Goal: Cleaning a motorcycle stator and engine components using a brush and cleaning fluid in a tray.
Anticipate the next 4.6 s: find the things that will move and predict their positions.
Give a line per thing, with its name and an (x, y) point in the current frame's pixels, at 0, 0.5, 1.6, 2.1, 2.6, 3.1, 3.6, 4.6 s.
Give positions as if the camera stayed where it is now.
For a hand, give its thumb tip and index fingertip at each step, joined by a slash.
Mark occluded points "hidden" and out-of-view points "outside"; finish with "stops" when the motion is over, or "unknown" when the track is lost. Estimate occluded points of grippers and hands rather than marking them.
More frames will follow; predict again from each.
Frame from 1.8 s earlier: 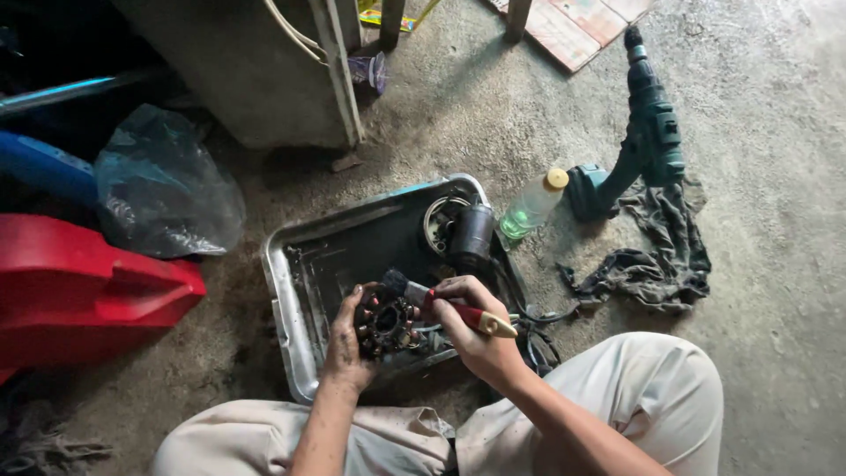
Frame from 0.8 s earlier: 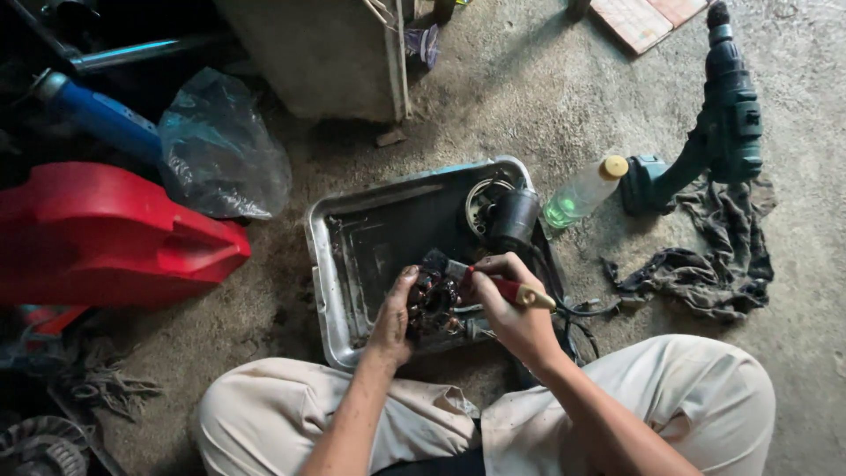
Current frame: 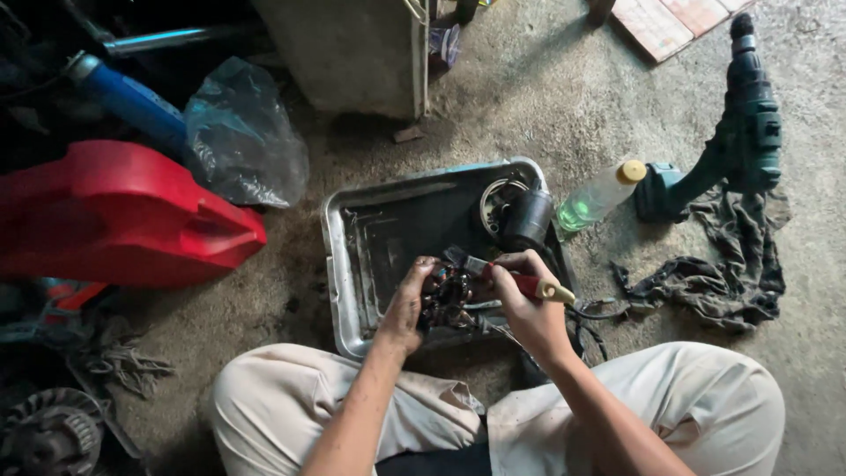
motorcycle stator with copper coils: (447, 294) (439, 292) (445, 290) (444, 297) (445, 301) (439, 291) (434, 290) (428, 285)
red-handled paintbrush: (509, 278) (508, 284) (530, 277) (520, 281) (512, 276) (509, 273) (507, 278) (515, 281)
left hand: (425, 261)/(442, 265) (418, 255)/(437, 258) (430, 254)/(451, 259) (428, 258)/(448, 263) (430, 267)/(450, 279) (418, 259)/(434, 269) (415, 255)/(433, 267) (391, 256)/(419, 258)
right hand: (496, 270)/(495, 266) (498, 281)/(498, 275) (497, 276)/(500, 262) (490, 280)/(489, 270) (483, 274)/(485, 265) (475, 270)/(482, 258) (470, 273)/(478, 262) (482, 275)/(493, 264)

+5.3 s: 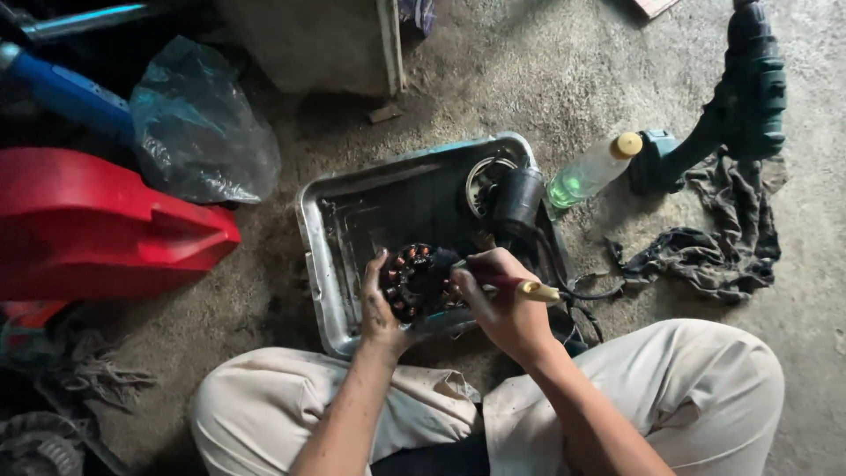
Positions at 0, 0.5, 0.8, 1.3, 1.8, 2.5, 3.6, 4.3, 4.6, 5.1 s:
red-handled paintbrush: (496, 278) (509, 273) (503, 271) (501, 277) (492, 270) (497, 270) (499, 267) (495, 275) (497, 266) (502, 255)
left hand: (378, 255)/(409, 257) (378, 254)/(409, 253) (381, 256)/(407, 256) (383, 250)/(403, 263) (396, 254)/(417, 257) (392, 248)/(413, 251) (389, 251)/(418, 256) (376, 252)/(398, 254) (375, 251)/(395, 257) (372, 253)/(387, 259)
right hand: (460, 277)/(469, 263) (472, 269)/(479, 260) (466, 271)/(473, 261) (464, 269)/(474, 257) (462, 269)/(473, 262) (468, 266)/(474, 257) (466, 265)/(472, 257) (461, 268)/(471, 265) (462, 267)/(474, 270) (475, 254)/(482, 255)

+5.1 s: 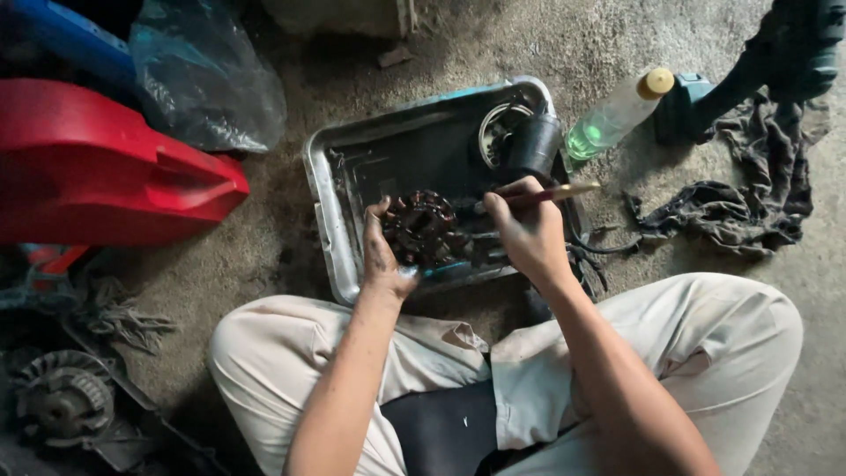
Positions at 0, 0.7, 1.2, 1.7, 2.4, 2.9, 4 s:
motorcycle stator with copper coils: (419, 227) (424, 236) (440, 244) (435, 241) (449, 245) (447, 252) (462, 239)
red-handled paintbrush: (518, 201) (525, 214) (546, 178) (541, 178) (537, 169) (542, 168) (559, 141)
left hand: (383, 199)/(399, 207) (387, 206)/(405, 208) (404, 194)/(443, 212) (390, 194)/(437, 204) (418, 197)/(449, 227) (412, 192)/(454, 219) (421, 204)/(443, 204)
right hand: (490, 200)/(497, 200) (490, 214)/(496, 212) (517, 186)/(534, 161) (514, 189)/(527, 170) (507, 184)/(517, 161) (509, 190)/(512, 166) (538, 153)/(533, 134)

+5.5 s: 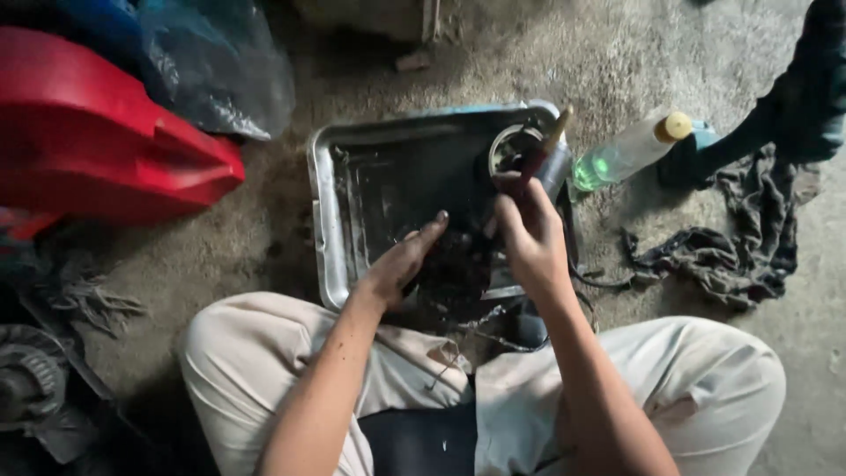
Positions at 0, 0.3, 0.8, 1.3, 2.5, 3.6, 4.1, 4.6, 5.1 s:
motorcycle stator with copper coils: (453, 268) (458, 262) (463, 264) (457, 273) (458, 279) (439, 242) (433, 245) (417, 253) (421, 250)
red-handled paintbrush: (524, 178) (541, 174) (537, 178) (533, 180) (513, 180) (527, 237) (541, 267) (479, 320) (489, 310)
left hand: (442, 209)/(470, 224) (438, 228)/(460, 219) (459, 275)/(460, 222) (454, 217)/(433, 260) (441, 228)/(471, 268) (404, 209)/(445, 197) (403, 216)/(424, 202) (388, 222)/(412, 221) (389, 219)/(409, 218)
right hand: (501, 200)/(497, 181) (513, 195)/(512, 172) (516, 193)/(510, 178) (518, 188)/(515, 189) (495, 200)/(492, 197) (493, 244)/(499, 225) (527, 251)/(521, 251) (448, 305)/(461, 282) (452, 301)/(455, 292)

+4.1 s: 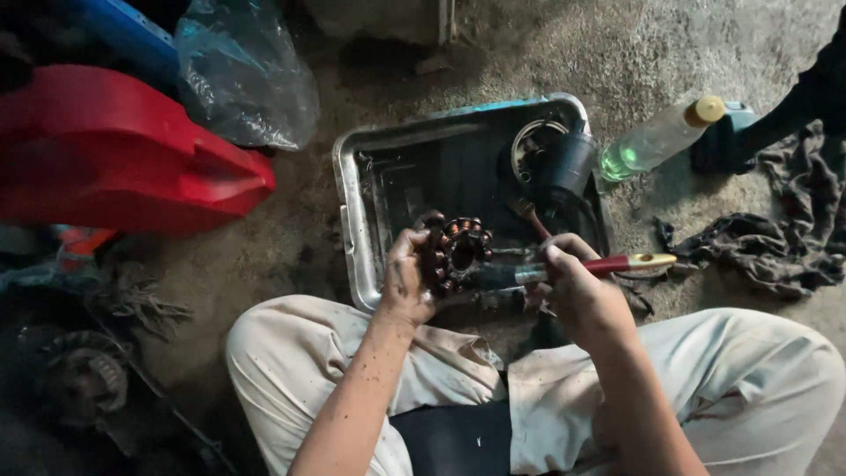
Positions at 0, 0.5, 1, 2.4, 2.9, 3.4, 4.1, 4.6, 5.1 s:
motorcycle stator with copper coils: (459, 254) (444, 262) (448, 259) (459, 259) (456, 259) (446, 259) (446, 263) (454, 261) (458, 260)
red-handled paintbrush: (571, 268) (509, 327) (519, 316) (543, 250) (527, 253) (512, 301) (484, 338) (510, 313) (526, 290)
left hand: (427, 228)/(447, 213) (414, 234)/(437, 231) (415, 231)/(434, 229) (430, 232)/(446, 233) (424, 231)/(448, 234) (416, 226)/(433, 228) (420, 222)/(442, 230) stops
right hand: (555, 254)/(549, 254) (477, 314)/(488, 290) (481, 309)/(484, 300) (505, 259)/(517, 241) (487, 268)/(500, 254) (466, 299)/(479, 286) (449, 315)/(460, 312) (470, 299)/(486, 294) (482, 279)/(502, 275)

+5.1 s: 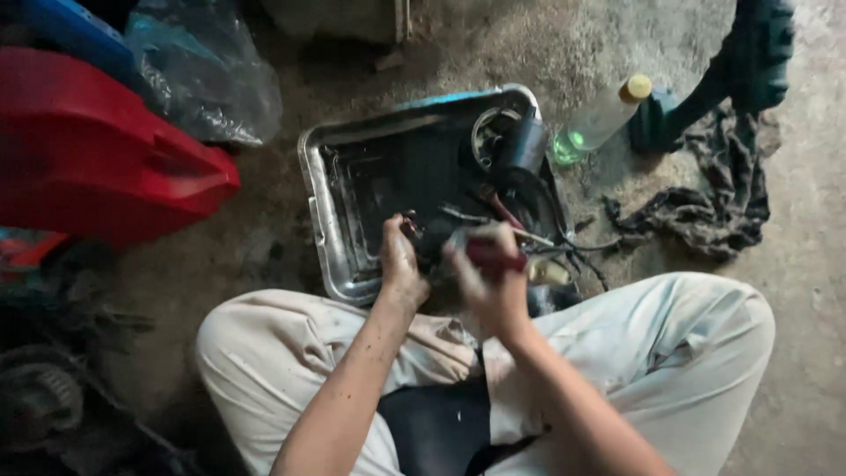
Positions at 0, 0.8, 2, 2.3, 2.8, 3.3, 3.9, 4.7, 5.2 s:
red-handled paintbrush: (492, 258) (518, 278) (477, 292) (486, 275) (494, 275) (505, 244) (481, 174) (484, 232) (501, 203)
left hand: (394, 216)/(411, 218) (379, 208)/(410, 205) (387, 215)/(395, 225) (388, 215)/(401, 220) (398, 210)/(415, 212) (404, 209)/(426, 211) (388, 197)/(435, 197) (379, 201)/(427, 198) (394, 201)/(438, 204)
right hand: (451, 251)/(469, 246) (471, 271)/(486, 261) (443, 278)/(454, 273) (450, 270)/(462, 265) (458, 266)/(472, 264) (463, 232)/(478, 231) (464, 183)/(462, 172) (453, 238)/(456, 239) (477, 201)/(475, 209)

